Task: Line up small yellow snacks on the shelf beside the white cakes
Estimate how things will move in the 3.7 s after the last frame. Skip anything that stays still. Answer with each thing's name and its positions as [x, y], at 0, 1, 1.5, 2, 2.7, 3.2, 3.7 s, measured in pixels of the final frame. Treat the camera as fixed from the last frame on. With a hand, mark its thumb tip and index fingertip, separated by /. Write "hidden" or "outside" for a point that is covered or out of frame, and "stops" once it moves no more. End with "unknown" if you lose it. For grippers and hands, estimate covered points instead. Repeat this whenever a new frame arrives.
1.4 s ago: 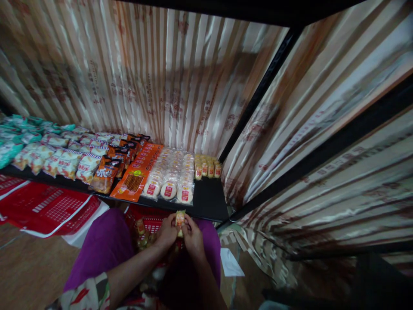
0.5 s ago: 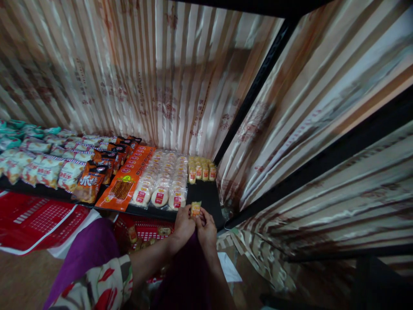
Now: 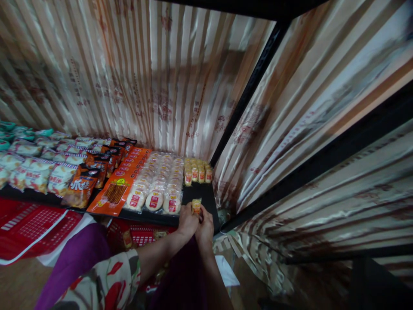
small yellow snack packet: [197, 208] [201, 194] [200, 187] [200, 182] [199, 178] [197, 177] [196, 176]
right hand: [198, 216]/[199, 206] [198, 204]/[203, 194] [200, 198]/[202, 188] [199, 192]/[201, 186] [198, 190]/[198, 185] [197, 189]/[196, 183] [196, 190]/[195, 182]

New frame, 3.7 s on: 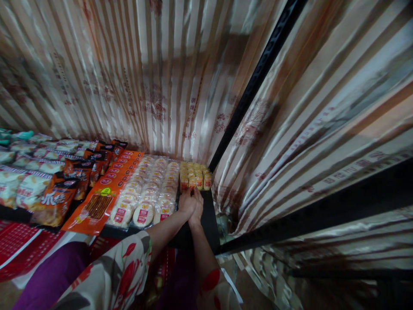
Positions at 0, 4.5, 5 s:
right hand: [192, 199]/[192, 189] [132, 278]/[133, 272] [130, 274]/[129, 272]

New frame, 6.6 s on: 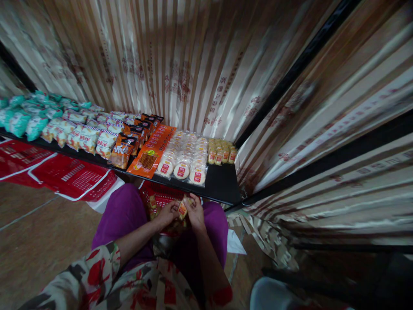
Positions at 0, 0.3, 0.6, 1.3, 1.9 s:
small yellow snack packet: [183, 209] [191, 202] [205, 196] [215, 191] [222, 186]
left hand: [180, 215]/[180, 209] [188, 210]/[188, 204] [201, 204]/[201, 200] [212, 198]/[211, 196] [216, 191]/[219, 190]
right hand: [185, 199]/[189, 194] [193, 198]/[198, 194] [206, 198]/[210, 194] [217, 195]/[219, 192] [225, 189]/[225, 186]

